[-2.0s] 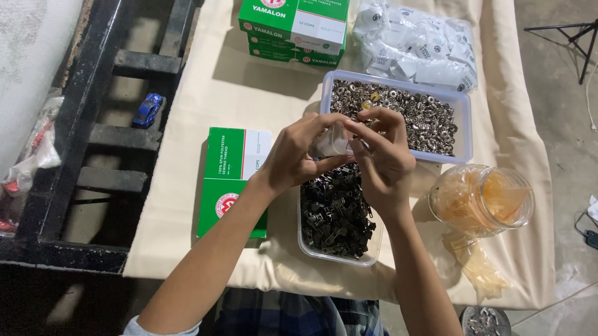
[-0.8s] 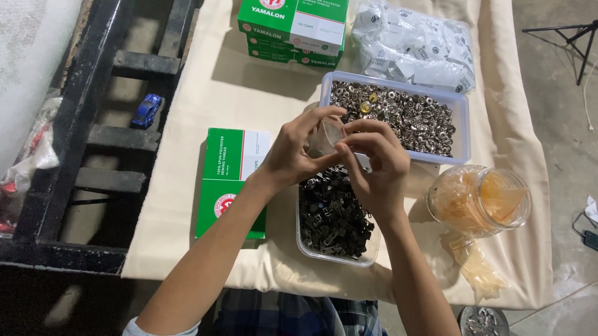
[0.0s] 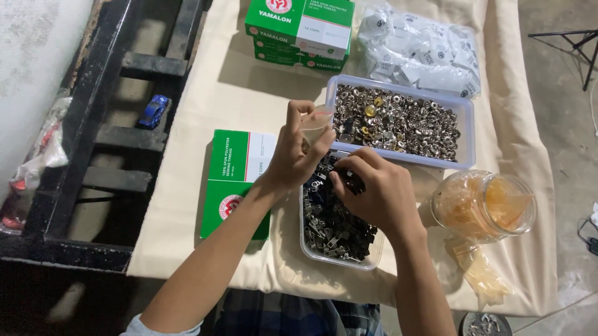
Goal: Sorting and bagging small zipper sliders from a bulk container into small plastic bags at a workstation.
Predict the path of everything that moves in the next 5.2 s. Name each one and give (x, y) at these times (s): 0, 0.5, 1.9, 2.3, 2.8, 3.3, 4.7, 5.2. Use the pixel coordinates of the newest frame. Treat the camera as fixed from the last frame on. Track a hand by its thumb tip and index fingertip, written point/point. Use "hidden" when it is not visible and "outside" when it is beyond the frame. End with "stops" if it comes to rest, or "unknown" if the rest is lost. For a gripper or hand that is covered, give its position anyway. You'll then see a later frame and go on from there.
small clear zip bag: (317, 126) (332, 128) (320, 124) (315, 122) (305, 124) (302, 118) (316, 132) (312, 129)
left hand: (334, 137)/(323, 120) (336, 137)/(340, 111) (324, 129)/(328, 118) (324, 136)/(323, 110) (313, 117)/(308, 113) (315, 112)/(305, 99) (333, 133)/(322, 112) (323, 126)/(319, 111)
right hand: (333, 174)/(338, 167) (342, 177)/(333, 172) (353, 204)/(339, 180) (338, 201)/(327, 190) (339, 218)/(331, 201) (332, 198)/(328, 189) (336, 216)/(336, 194) (341, 228)/(340, 200)

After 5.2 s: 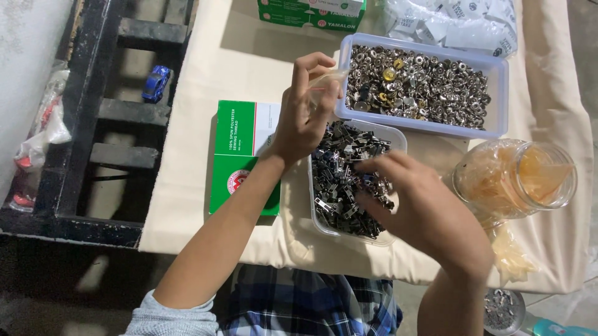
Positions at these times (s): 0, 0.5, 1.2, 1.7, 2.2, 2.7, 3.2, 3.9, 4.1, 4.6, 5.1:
small clear zip bag: (323, 91) (311, 81) (349, 87) (376, 77) (385, 78) (370, 83) (366, 86) (327, 79) (314, 79) (288, 73) (299, 75)
left hand: (336, 86)/(332, 69) (288, 64)/(316, 46) (344, 86)/(357, 51) (362, 95)/(366, 96) (369, 104)/(367, 73) (358, 105)/(356, 70) (365, 98)/(368, 71) (327, 75)/(322, 43) (310, 70)/(322, 45) (270, 62)/(306, 48) (286, 56)/(302, 52)
right hand: (356, 201)/(355, 170) (344, 192)/(346, 178) (341, 126)/(343, 111) (367, 94)/(374, 102) (383, 85)/(382, 88) (377, 94)/(382, 82) (384, 95)/(380, 64) (390, 174)/(388, 154) (380, 161)/(371, 140) (324, 152)/(317, 126) (335, 158)/(335, 151)

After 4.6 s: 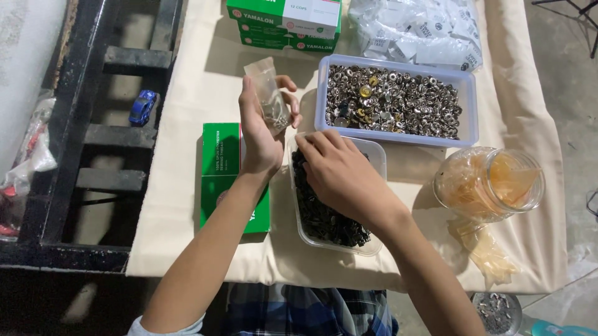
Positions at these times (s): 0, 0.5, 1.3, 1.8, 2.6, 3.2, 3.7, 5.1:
small clear zip bag: (268, 94) (279, 96) (321, 110) (320, 113) (293, 97) (277, 103) (308, 123) (355, 156)
left hand: (250, 85)/(284, 72) (265, 80)/(282, 75) (340, 121)/(330, 75) (336, 119)/(329, 78) (293, 95)/(306, 77) (241, 83)/(308, 77) (336, 124)/(328, 128) (356, 142)/(359, 147)
right hand: (305, 167)/(298, 143) (316, 173)/(316, 166) (324, 163)/(317, 154) (327, 162)/(321, 155) (360, 172)/(351, 163) (346, 161)/(335, 147) (353, 190)/(343, 156) (368, 186)/(366, 169)

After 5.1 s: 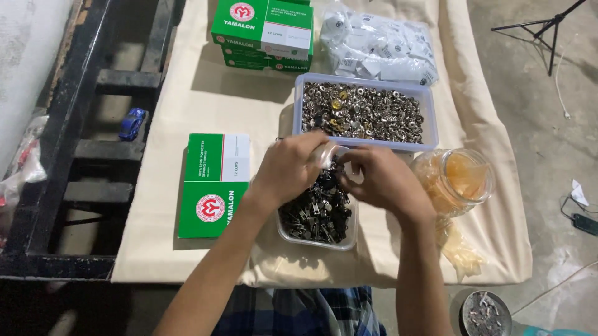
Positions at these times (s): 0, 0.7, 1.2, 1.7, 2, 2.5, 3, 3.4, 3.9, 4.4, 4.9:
small clear zip bag: (325, 157) (324, 154) (317, 152) (320, 149) (316, 147) (316, 112) (319, 121) (317, 127) (296, 120) stops
small silver zipper slider: hidden hidden hidden hidden hidden (368, 116) (337, 110) hidden hidden hidden hidden
left hand: (325, 144)/(329, 149) (334, 154)/(334, 148) (330, 150)/(329, 148) (337, 152)/(328, 148) (328, 143)/(331, 142) (338, 112)/(332, 104) (339, 127)/(329, 115) (341, 137)/(332, 108) (311, 117)/(305, 96) (312, 111)/(315, 98) (295, 101)/(319, 99)
right hand: (340, 185)/(338, 170) (335, 171)/(347, 170) (342, 182)/(342, 165) (348, 191)/(344, 177) (345, 187)/(343, 183) (366, 121)/(363, 108) (344, 107)/(344, 101) (338, 120)/(330, 108) (337, 127)/(336, 142) (304, 209)/(301, 193) (302, 196)/(292, 179)

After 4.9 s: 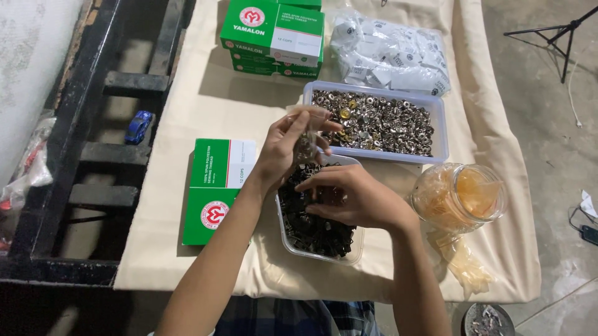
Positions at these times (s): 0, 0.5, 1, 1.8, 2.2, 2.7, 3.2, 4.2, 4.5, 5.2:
small clear zip bag: (306, 133) (302, 130) (300, 133) (302, 132) (309, 129) (302, 128) (312, 130) (313, 130) (320, 134) (315, 135)
left hand: (305, 115)/(328, 113) (279, 105)/(322, 102) (278, 109)/(318, 101) (285, 107)/(321, 101) (312, 116)/(324, 106) (288, 110)/(323, 95) (318, 121)/(324, 101) (315, 122)/(331, 124) (317, 131)/(335, 125) (308, 131)/(332, 113)
right hand: (309, 213)/(300, 194) (313, 185)/(302, 184) (321, 180)/(315, 164) (327, 176)/(321, 168) (319, 241)/(321, 197) (318, 203)/(317, 190) (327, 195)/(322, 193) (351, 214)/(344, 197) (342, 210)/(338, 195) (334, 191)/(330, 176)

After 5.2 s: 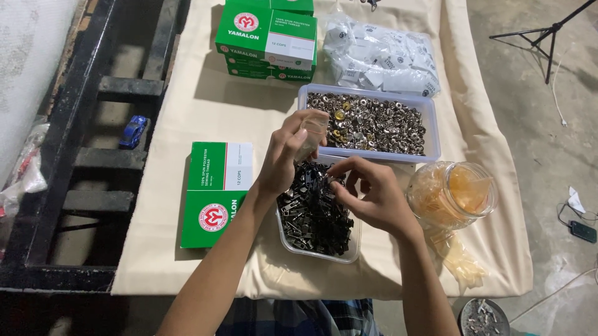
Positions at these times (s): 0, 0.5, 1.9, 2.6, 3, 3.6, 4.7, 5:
small clear zip bag: (312, 134) (313, 132) (337, 159) (346, 154) (321, 130) (312, 215) (320, 208) (322, 215)
small metal zipper slider: (330, 179) (338, 168) hidden hidden hidden hidden hidden hidden
left hand: (305, 130)/(328, 113) (308, 134)/(330, 115) (351, 174)/(356, 134) (353, 175)/(356, 155) (331, 142)/(330, 139) (340, 231)/(309, 194) (334, 218)/(323, 199) (341, 219)/(330, 198)
right hand: (332, 189)/(327, 174) (339, 176)/(336, 163) (344, 164)/(357, 159) (371, 154)/(372, 150) (335, 165)/(339, 152) (343, 208)/(350, 204) (358, 194)/(360, 192) (361, 201)/(366, 198)

